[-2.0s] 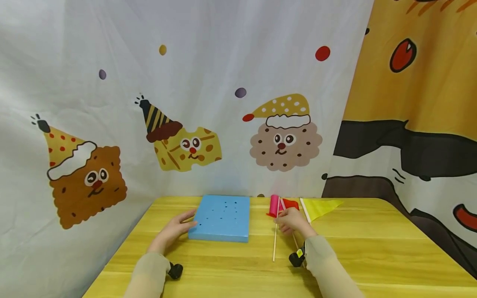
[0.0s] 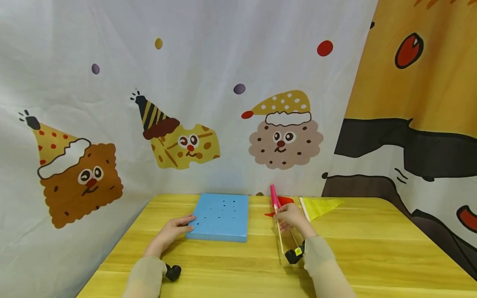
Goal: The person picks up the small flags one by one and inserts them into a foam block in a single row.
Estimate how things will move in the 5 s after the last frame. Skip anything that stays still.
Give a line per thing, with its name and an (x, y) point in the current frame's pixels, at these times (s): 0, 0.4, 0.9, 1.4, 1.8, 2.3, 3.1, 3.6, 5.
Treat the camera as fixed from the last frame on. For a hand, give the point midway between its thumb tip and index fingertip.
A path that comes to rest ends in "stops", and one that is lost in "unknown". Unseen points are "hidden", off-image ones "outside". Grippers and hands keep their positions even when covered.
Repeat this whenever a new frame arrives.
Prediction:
pink flag on a stick: (276, 208) (274, 194) (271, 181) (264, 168) (253, 159) (245, 154) (234, 156) (231, 158) (222, 161)
right hand: (276, 217) (275, 206) (269, 196) (259, 183) (248, 177) (238, 170) (229, 169) (226, 171) (218, 176)

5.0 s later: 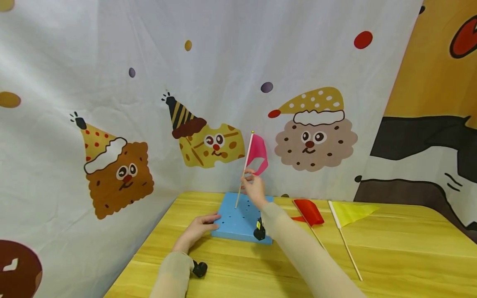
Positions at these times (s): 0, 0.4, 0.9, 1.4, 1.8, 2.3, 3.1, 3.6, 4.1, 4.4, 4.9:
pink flag on a stick: (247, 161) (242, 161) (237, 164) (235, 168) stops
red flag on a stick: (306, 219) (306, 219) (306, 219) (306, 219) (306, 219) (306, 219) (306, 219) (318, 225) (322, 226) (317, 227) (317, 224)
right hand: (243, 176) (239, 177) (236, 179) (235, 183) (242, 186) (290, 200) (319, 231) (321, 243) (320, 238) (314, 234) (313, 229)

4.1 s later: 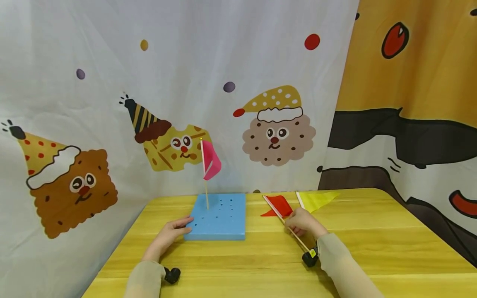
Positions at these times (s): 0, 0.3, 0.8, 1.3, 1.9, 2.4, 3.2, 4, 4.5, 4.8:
red flag on a stick: (279, 215) (276, 217) (276, 213) (277, 196) (274, 176) (266, 165) (253, 159) (232, 159) (220, 160) (217, 161)
right hand: (288, 228) (284, 224) (282, 220) (279, 206) (274, 189) (265, 179) (250, 176) (229, 177) (220, 176) (217, 178)

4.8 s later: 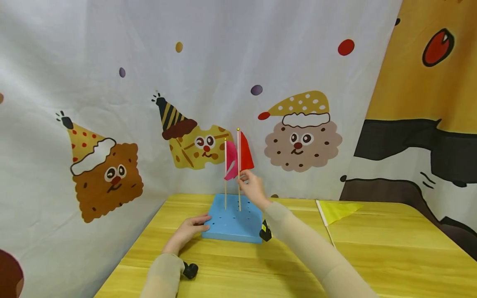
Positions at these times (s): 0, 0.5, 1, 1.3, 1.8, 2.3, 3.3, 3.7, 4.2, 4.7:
yellow flag on a stick: (324, 220) (324, 220) (324, 220) (324, 220) (324, 220) (324, 220) (324, 220) (324, 220) (343, 221) (341, 221)
right hand: (238, 179) (237, 179) (238, 179) (237, 179) (236, 181) (238, 185) (310, 206) (330, 219) (336, 238) (336, 239)

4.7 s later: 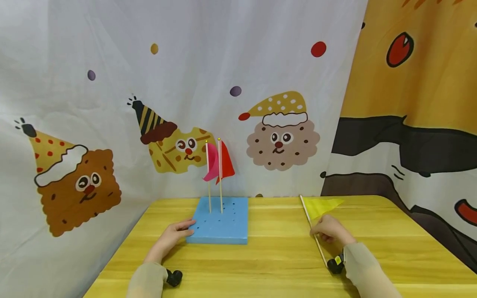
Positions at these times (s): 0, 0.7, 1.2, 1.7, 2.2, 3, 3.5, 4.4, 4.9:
yellow flag on a stick: (308, 216) (309, 214) (308, 214) (309, 203) (304, 195) (286, 177) (269, 176) (244, 164) (239, 163)
right hand: (318, 234) (314, 226) (309, 222) (308, 213) (303, 204) (284, 191) (267, 191) (241, 179) (238, 179)

